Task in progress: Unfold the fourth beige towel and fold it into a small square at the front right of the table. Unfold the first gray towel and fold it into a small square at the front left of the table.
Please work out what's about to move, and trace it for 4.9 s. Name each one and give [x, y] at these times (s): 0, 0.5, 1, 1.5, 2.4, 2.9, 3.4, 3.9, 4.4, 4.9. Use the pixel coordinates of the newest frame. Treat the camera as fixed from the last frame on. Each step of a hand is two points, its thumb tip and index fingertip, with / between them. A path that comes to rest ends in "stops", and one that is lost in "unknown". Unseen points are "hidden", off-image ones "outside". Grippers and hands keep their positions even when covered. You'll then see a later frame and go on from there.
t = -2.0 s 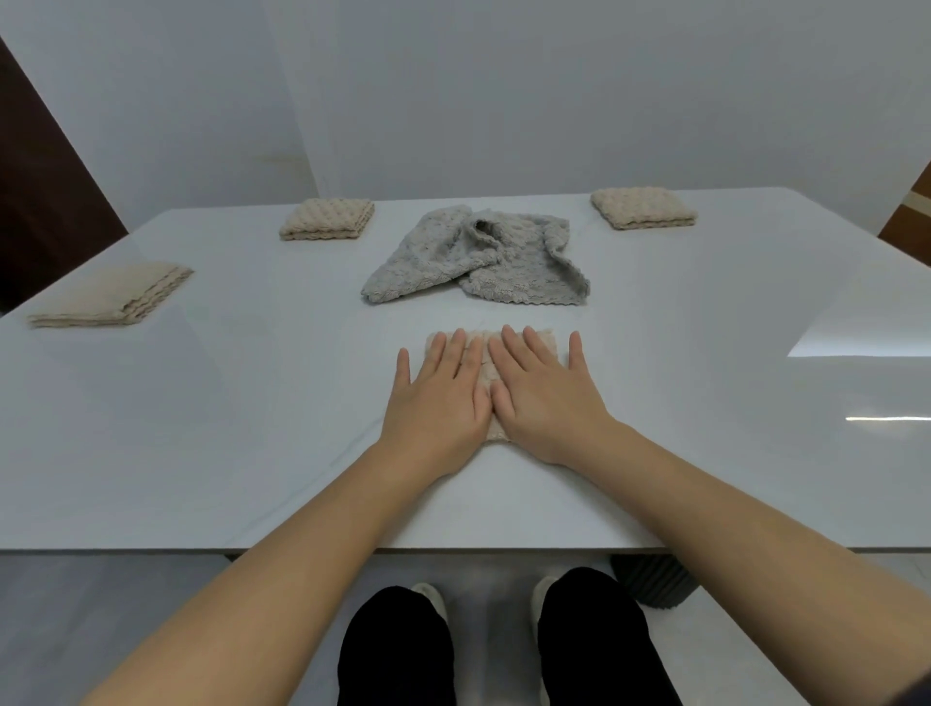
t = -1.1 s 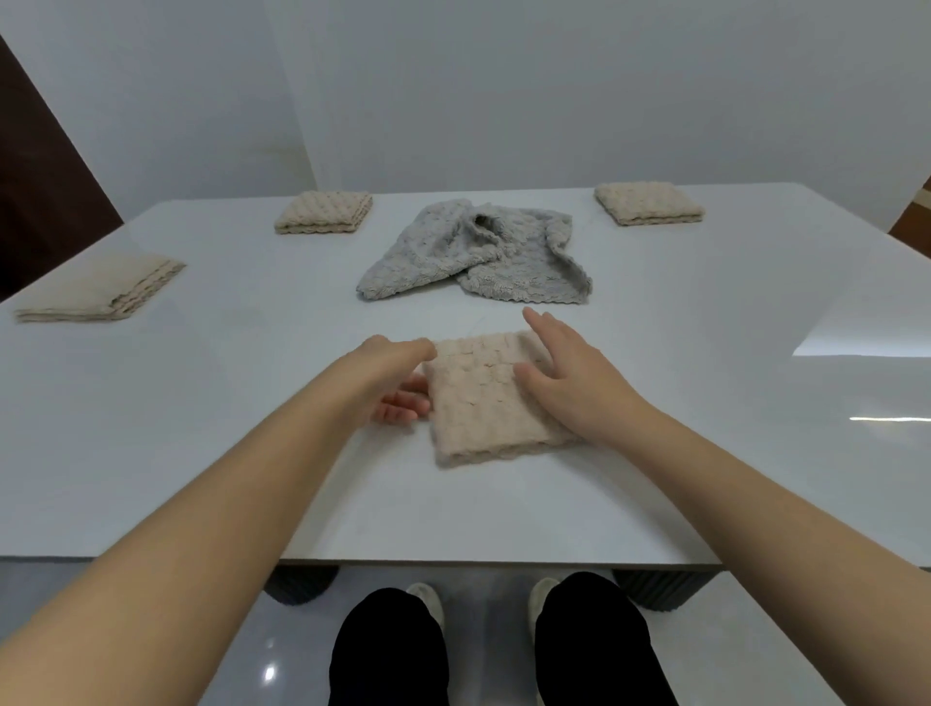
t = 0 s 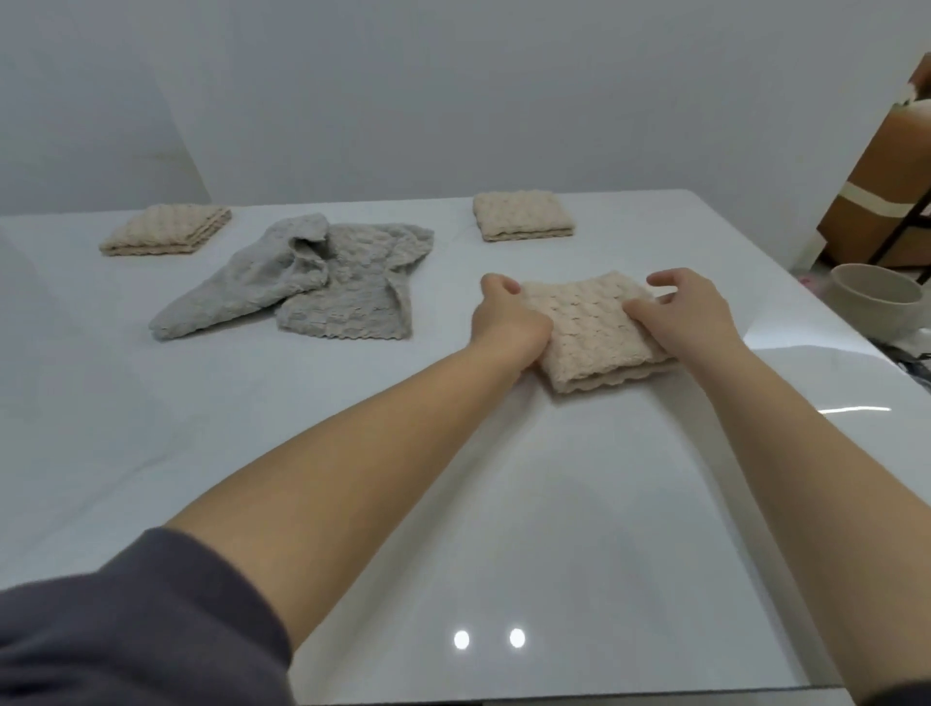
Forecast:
folded beige towel: [596, 330] [717, 318] [733, 314] stops
gray textured towel: [356, 281] [356, 281] [356, 281] [356, 281] [356, 281] [356, 281] [356, 281] [333, 311] [333, 382] [295, 423]
left hand: [533, 324]/[518, 293] [701, 345]/[691, 349] [711, 341]/[692, 306] [704, 335]/[682, 292] [685, 331]/[671, 291] [444, 371]/[448, 314] [246, 333]/[259, 287] [235, 333]/[237, 302] [256, 362]/[252, 374] [224, 337]/[214, 340]
right hand: [627, 297]/[646, 278] [772, 294]/[774, 289] [804, 285]/[799, 280] [709, 305]/[711, 278] [716, 309]/[717, 279] [586, 320]/[587, 279] [354, 332]/[350, 287] [344, 360]/[344, 370] [326, 340]/[356, 379] [362, 325]/[357, 326]

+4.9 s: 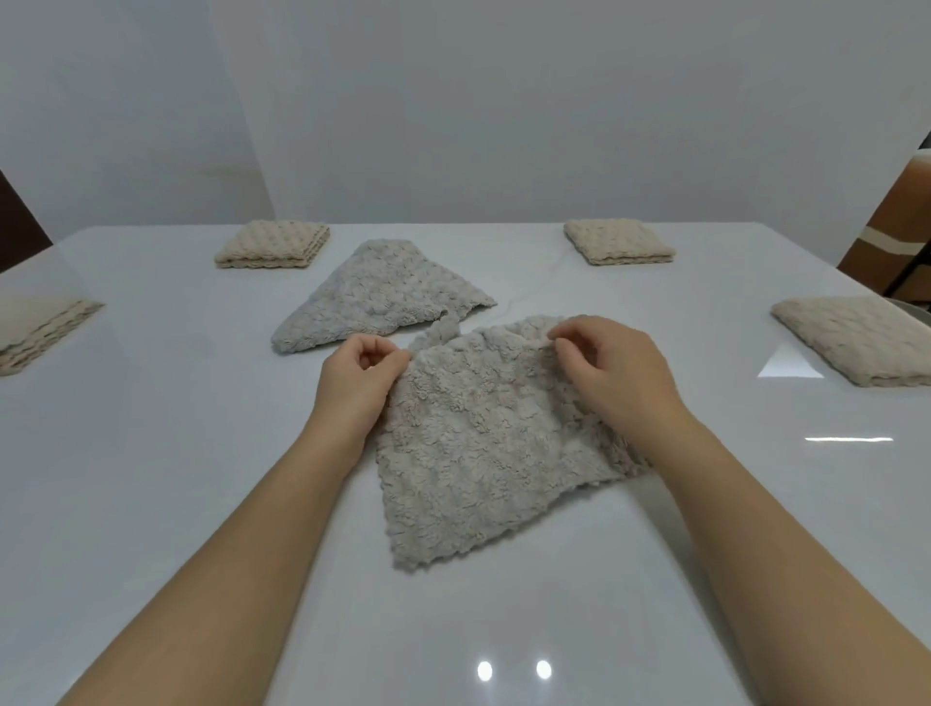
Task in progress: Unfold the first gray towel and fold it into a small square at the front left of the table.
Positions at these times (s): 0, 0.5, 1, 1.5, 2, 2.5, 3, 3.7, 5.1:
gray textured towel: [495, 434] [491, 458] [509, 503] [470, 488] stops
left hand: [408, 349]/[400, 351] [387, 351]/[392, 317] [448, 379]/[445, 368] [414, 406]/[395, 359] [392, 498]/[355, 422] [398, 437]/[369, 372] [400, 415]/[376, 373] [412, 492]/[404, 426] [437, 387]/[427, 350]
right hand: [559, 340]/[546, 341] [548, 357]/[539, 341] [541, 368]/[556, 384] [513, 391]/[529, 346] [513, 390]/[529, 346] [512, 381]/[520, 337] [507, 398]/[515, 358] [461, 491]/[468, 424] [462, 385]/[464, 348]

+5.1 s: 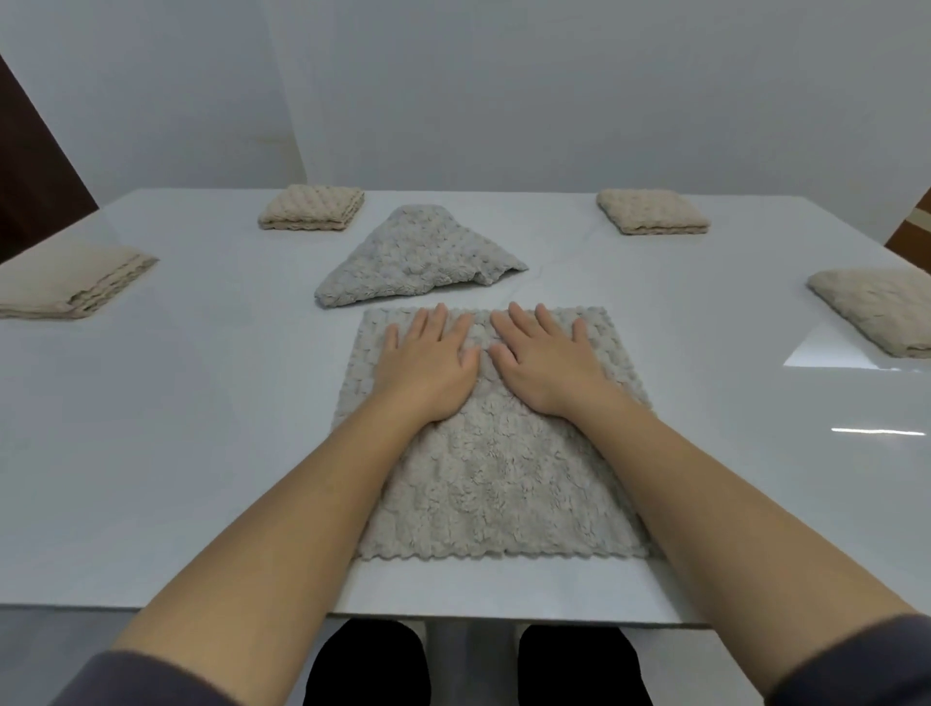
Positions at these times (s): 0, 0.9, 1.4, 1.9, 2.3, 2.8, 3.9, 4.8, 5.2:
gray textured towel: [495, 428] [495, 428] [495, 428] [490, 468] [491, 442] [484, 390] stops
left hand: [471, 341]/[461, 307] [454, 476]/[452, 396] [406, 563]/[416, 450] [330, 576]/[364, 532] [329, 433]/[307, 469] [354, 344]/[349, 365] [353, 325]/[339, 297] [405, 367]/[382, 324] [403, 367]/[382, 324]
right hand: [495, 339]/[497, 307] [506, 354]/[509, 310] [580, 556]/[542, 449] [637, 628]/[597, 540] [630, 441]/[630, 450] [599, 330]/[583, 332] [611, 323]/[612, 290] [611, 328]/[608, 324] [451, 335]/[467, 289]

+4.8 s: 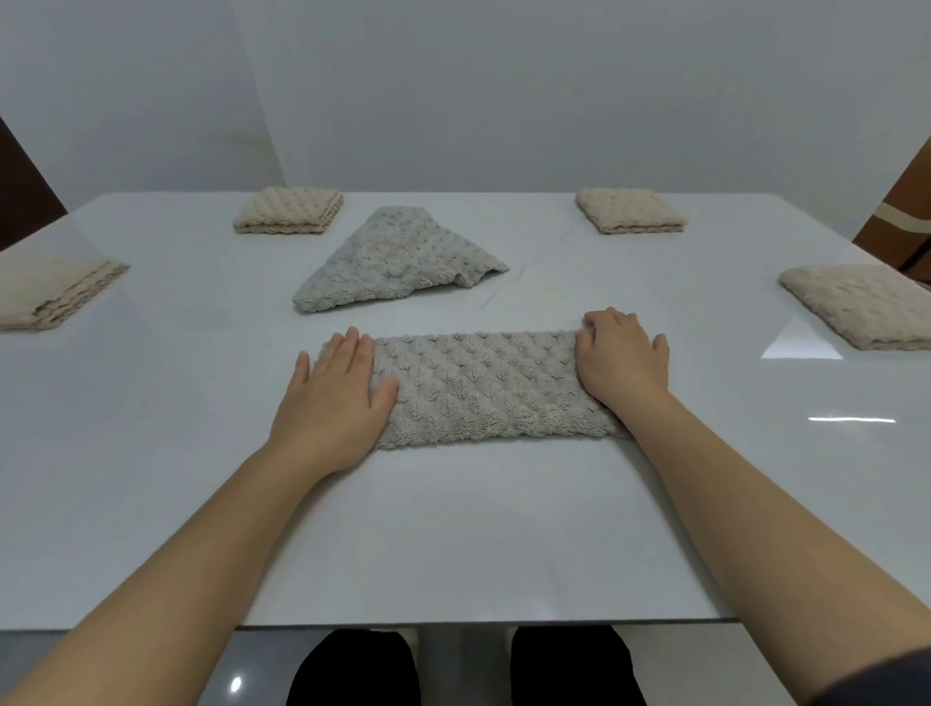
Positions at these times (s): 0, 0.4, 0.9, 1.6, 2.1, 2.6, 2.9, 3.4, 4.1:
left hand: [386, 373]/[362, 329] [384, 373]/[362, 330] [382, 371]/[362, 330] [465, 343]/[440, 293] [385, 369]/[367, 329] [389, 369]/[368, 329] [390, 370]/[370, 329] [487, 359]/[480, 315] [440, 353]/[428, 311]
right hand: [591, 329]/[589, 325] [432, 340]/[447, 293] [459, 366]/[481, 322] [529, 360]/[553, 320] [530, 361]/[552, 321] [453, 375]/[457, 328] [502, 368]/[506, 326] [502, 366]/[501, 327] [501, 368]/[499, 329]

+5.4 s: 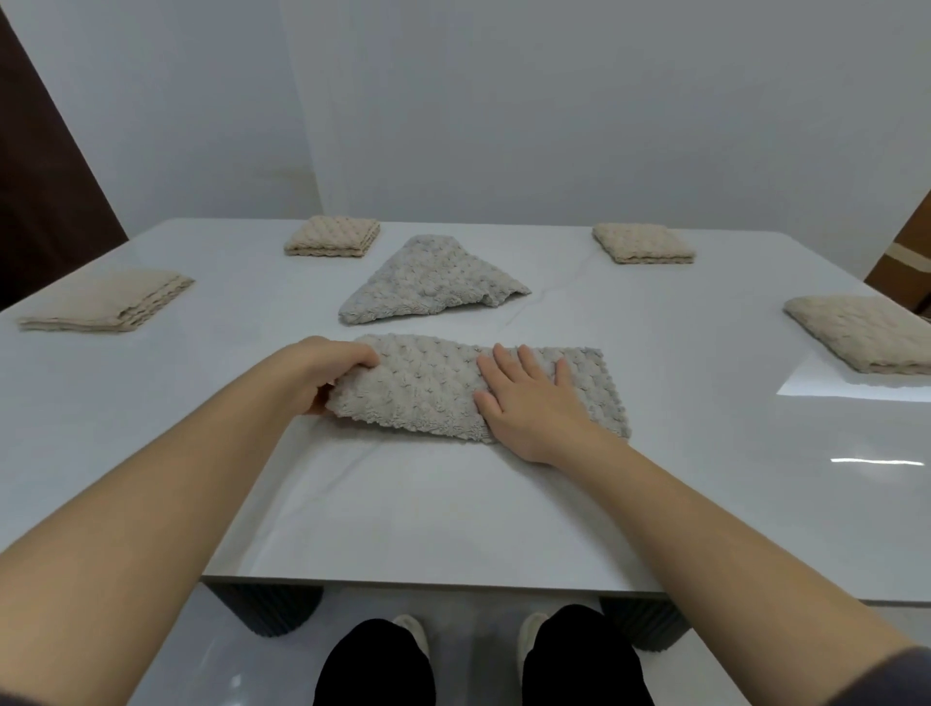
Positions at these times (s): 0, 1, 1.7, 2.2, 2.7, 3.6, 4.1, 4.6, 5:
gray textured towel: [474, 389] [510, 388] [508, 391] [509, 408] [522, 420] stops
left hand: [380, 368]/[369, 372] [490, 373]/[489, 328] [510, 394]/[506, 349] [450, 361]/[454, 356] [458, 409]/[451, 409] [466, 394]/[458, 400] [481, 412]/[453, 410] [476, 414]/[479, 413] [482, 422]/[475, 417]
right hand: [480, 385]/[484, 349] [536, 376]/[523, 368] [564, 367]/[565, 325] [517, 375]/[511, 336] [505, 367]/[511, 344] stops

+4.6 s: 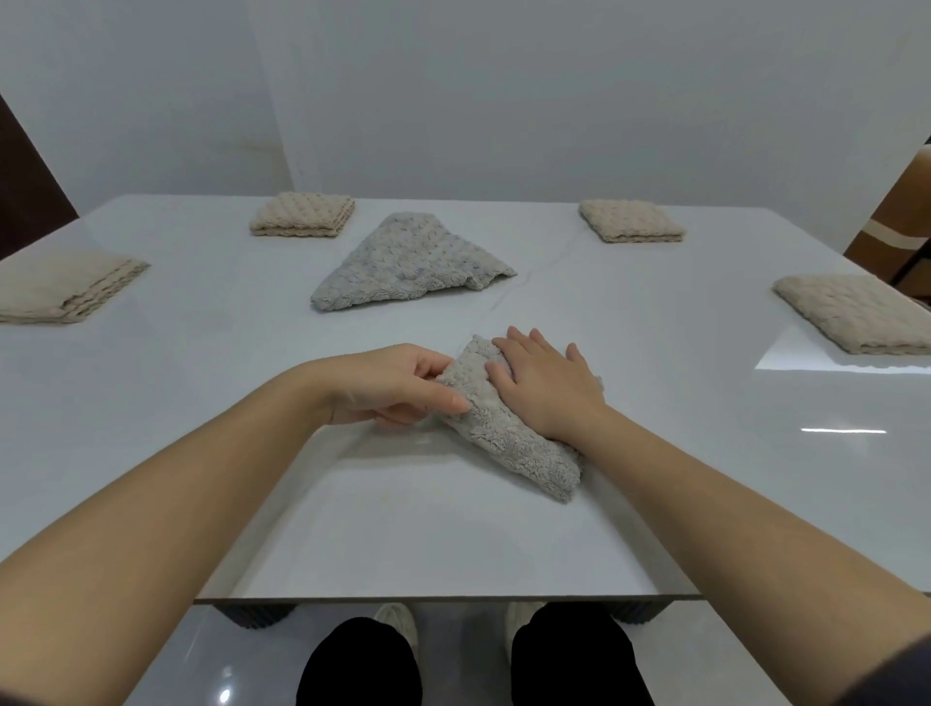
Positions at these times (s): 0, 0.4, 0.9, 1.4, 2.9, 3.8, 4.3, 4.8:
gray textured towel: [515, 415] [516, 415] [501, 415] [501, 415] [486, 410] [486, 407] [484, 417] [468, 419]
left hand: [461, 409]/[465, 409] [468, 419]/[460, 413] [426, 417]/[434, 417] [449, 333]/[460, 306] [468, 375]/[454, 340] [469, 373]/[448, 330] [462, 389]/[439, 346] [434, 467]/[436, 416]
right hand: [492, 358]/[494, 336] [492, 358]/[495, 335] [492, 358]/[495, 335] [492, 357]/[497, 332] [510, 427]/[505, 428] [545, 337]/[531, 323] [495, 390]/[495, 346] [497, 357]/[491, 336]

